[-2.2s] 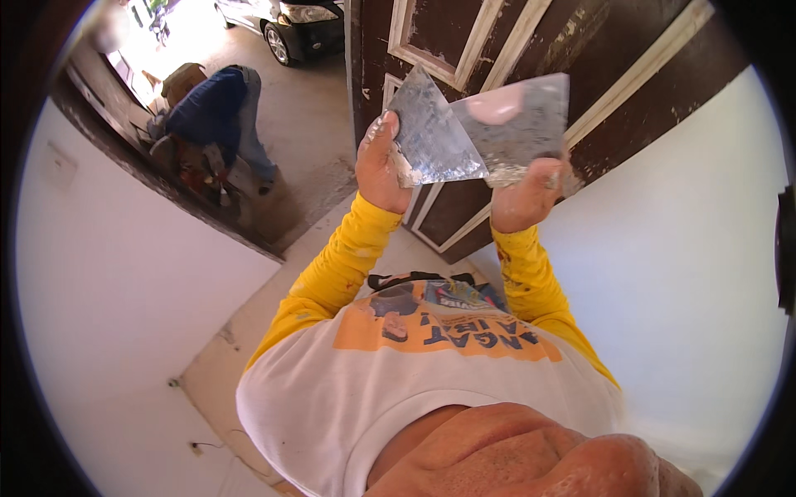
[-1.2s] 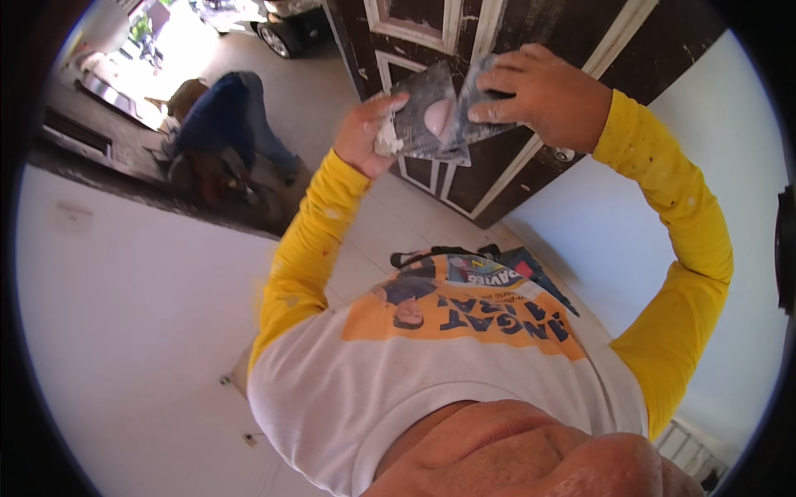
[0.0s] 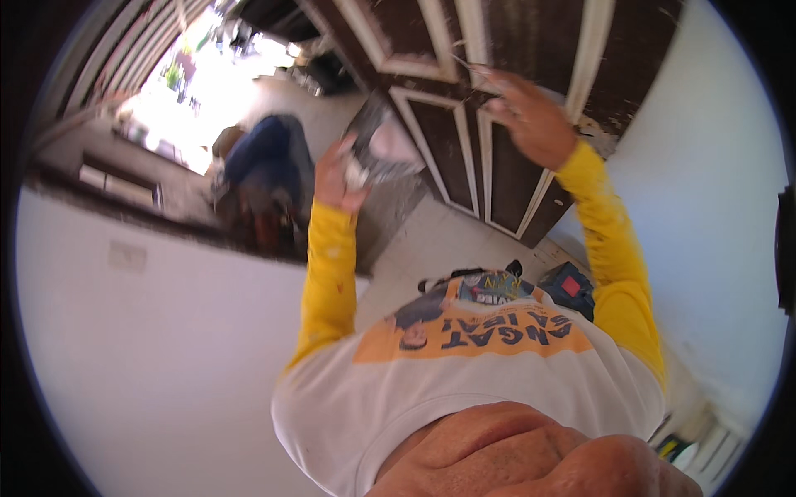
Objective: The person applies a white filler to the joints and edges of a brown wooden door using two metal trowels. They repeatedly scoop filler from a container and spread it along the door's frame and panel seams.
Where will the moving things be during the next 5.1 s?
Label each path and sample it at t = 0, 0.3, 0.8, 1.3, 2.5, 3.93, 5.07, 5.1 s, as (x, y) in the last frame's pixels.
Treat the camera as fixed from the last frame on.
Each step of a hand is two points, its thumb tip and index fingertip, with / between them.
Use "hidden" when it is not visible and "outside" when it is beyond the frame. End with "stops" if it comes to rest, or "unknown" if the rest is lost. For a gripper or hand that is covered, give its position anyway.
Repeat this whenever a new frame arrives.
metal putty trowel: (383, 147) (405, 126) (321, 99) (344, 179) (397, 164) (357, 189) (408, 175) (414, 165)
metal putty trowel: (475, 72) (477, 114) (484, 63) outside outside (439, 72) (500, 73) (507, 76)
left hand: (362, 170)/(359, 138) (396, 125)/(401, 107) (293, 107)/(299, 88) (322, 174)/(329, 155) (387, 166)/(389, 154) (333, 188)/(337, 181) (388, 187)/(389, 175) (393, 174)/(398, 162)
right hand: (494, 104)/(478, 74) (518, 134)/(469, 124) (500, 81)/(487, 59) (464, 12)/outside outside (461, 75)/(448, 47) (531, 92)/(511, 65) (533, 91)/(516, 65)

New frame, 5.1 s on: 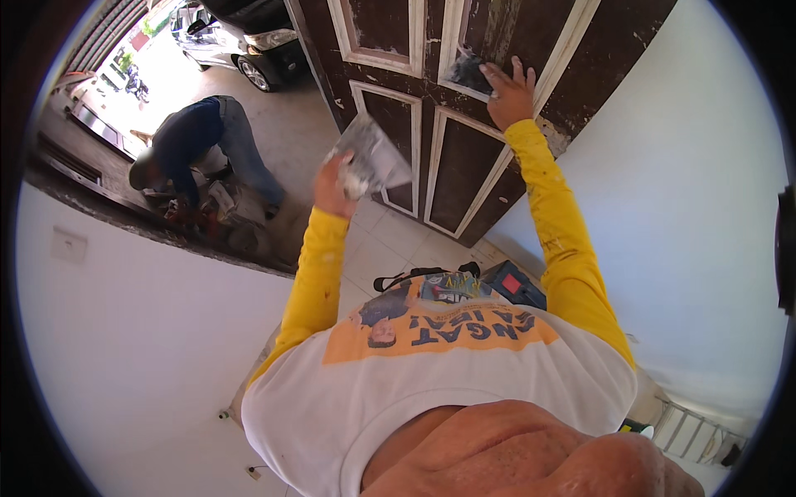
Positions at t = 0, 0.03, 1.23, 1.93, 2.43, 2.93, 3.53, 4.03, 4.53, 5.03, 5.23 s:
metal putty trowel: (371, 158) (378, 148) (424, 91) (394, 84) (421, 93) (370, 117) (358, 170) (354, 168) (423, 103) (366, 104) (370, 122)
metal putty trowel: (471, 71) (479, 74) (487, 73) (517, 79) (494, 94) (504, 95) (470, 83) (467, 78) (463, 70) (501, 49) (502, 6)
left hand: (349, 169)/(351, 157) (356, 156)/(361, 145) (386, 74)/(407, 62) (367, 79)/(381, 69) (390, 89)/(399, 77) (339, 103)/(354, 100) (336, 155)/(352, 155) (341, 153)/(356, 151) (397, 87)/(412, 87) (343, 93)/(359, 87) (350, 111)/(365, 106)
right hand: (498, 91)/(484, 65) (501, 90)/(490, 65) (514, 89)/(491, 59) (516, 104)/(514, 85) (482, 129)/(483, 110) (506, 106)/(501, 101) (478, 66)/(478, 77) outside (485, 94)/(465, 57) (505, 67)/(503, 42) (496, 17)/outside

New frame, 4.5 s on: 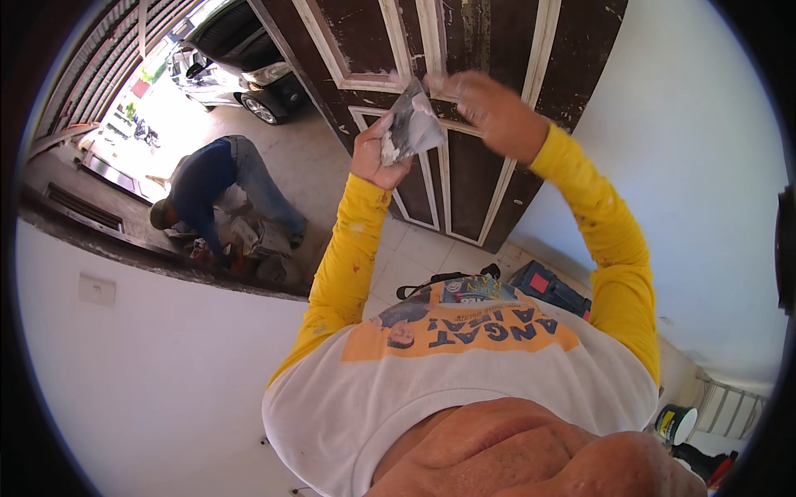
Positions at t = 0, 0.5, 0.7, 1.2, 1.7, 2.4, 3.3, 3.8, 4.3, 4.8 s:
metal putty trowel: (412, 124) (358, 135) (365, 152) (348, 173) (403, 143) (378, 156) (363, 144) (352, 181) (356, 188) (364, 188)
metal putty trowel: (438, 86) (475, 55) (467, 12) (441, 22) (468, 70) (451, 90) (452, 133) (465, 12) (454, 20) (456, 24)
left hand: (384, 113)/(398, 111) (334, 129)/(348, 121) (344, 145)/(357, 137) (330, 162)/(343, 153) (379, 139)/(392, 129) (360, 147)/(370, 145) (342, 134)/(356, 127) (329, 173)/(344, 161) (332, 180)/(346, 169) (339, 181)/(354, 170)
right hand: (465, 105)/(436, 73) (483, 72)/(476, 48) (464, 24)/(468, 4) (432, 55)/(442, 35) (475, 90)/(470, 65) (450, 63)/(452, 70) (482, 139)/(441, 124) (496, 32)/(465, 27) (485, 37)/(458, 26) (482, 37)/(459, 24)

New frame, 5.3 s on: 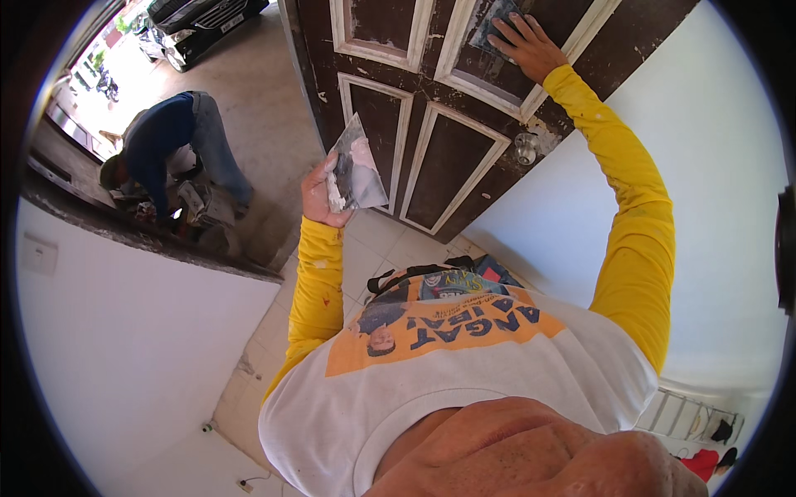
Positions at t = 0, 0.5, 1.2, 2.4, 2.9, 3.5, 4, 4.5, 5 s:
metal putty trowel: (354, 169) (364, 169) (359, 179) (379, 170) (374, 170) (366, 184) (405, 125) (416, 124) (392, 104)
metal putty trowel: (494, 27) (489, 26) (466, 85) (497, 121) (517, 38) (476, 9) (533, 115) (495, 131) (474, 136)
left hand: (331, 156)/(348, 147) (342, 156)/(360, 146) (336, 166)/(351, 160) (357, 179)/(369, 153) (352, 159)/(370, 156) (341, 173)/(356, 169) (372, 115)/(394, 107) (392, 100)/(406, 95) (368, 91)/(371, 84)
right hand: (517, 49)/(492, 34) (506, 49)/(488, 32) (470, 62)/(467, 65) (507, 132)/(495, 121) (530, 50)/(528, 30) (497, 32)/(492, 1) (525, 131)/(527, 119) (516, 152)/(497, 129) (502, 147)/(466, 138)

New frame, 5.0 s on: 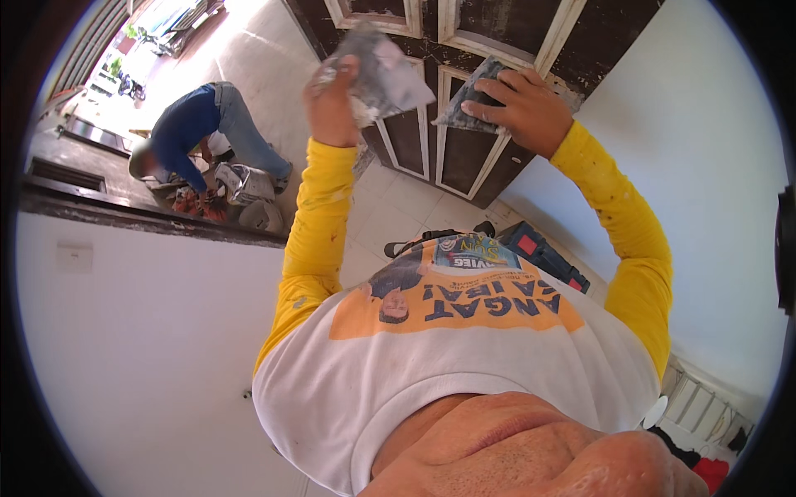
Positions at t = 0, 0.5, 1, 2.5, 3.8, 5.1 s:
metal putty trowel: (379, 75) (343, 138) (338, 177) (320, 186) (338, 177) (344, 159)
metal putty trowel: (478, 98) (472, 52) (457, 48) (463, 29) (464, 42) (475, 38)
left hand: (350, 66)/(356, 58) (316, 133)/(325, 124) (316, 176)/(323, 167) (300, 175)/(311, 165) (320, 167)/(334, 161) (322, 152)/(337, 142)
right hand: (510, 108)/(467, 100) (481, 35)/(478, 39) (455, 24)/(458, 27) (479, 8)/(473, 8) (470, 14)/(468, 17) (481, 54)/(480, 39)

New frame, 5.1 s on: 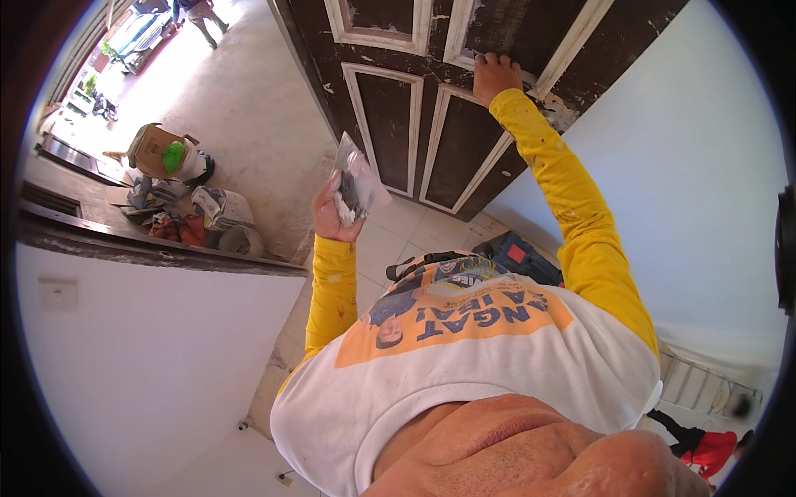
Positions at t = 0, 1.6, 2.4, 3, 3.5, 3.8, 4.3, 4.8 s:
metal putty trowel: (357, 181) (359, 171) (487, 114) (410, 106) (423, 129) (396, 120) (426, 120) (390, 156)
metal putty trowel: (479, 58) (464, 189) (511, 109) (478, 102) (462, 56) (474, 162) (452, 135) outside
left hand: (334, 175)/(349, 164) (334, 168)/(351, 154) (477, 145)/(506, 122) (374, 109)/(374, 90) (406, 122)/(419, 136) (375, 110)/(397, 109) (431, 147)/(427, 107) (389, 166)/(389, 144)
right hand: (484, 74)/(482, 58) (473, 177)/(464, 172) (522, 111)/(510, 104) (491, 143)/(486, 104) (461, 73)/(461, 55) (478, 141)/(460, 136) (479, 129)/(466, 126) outside

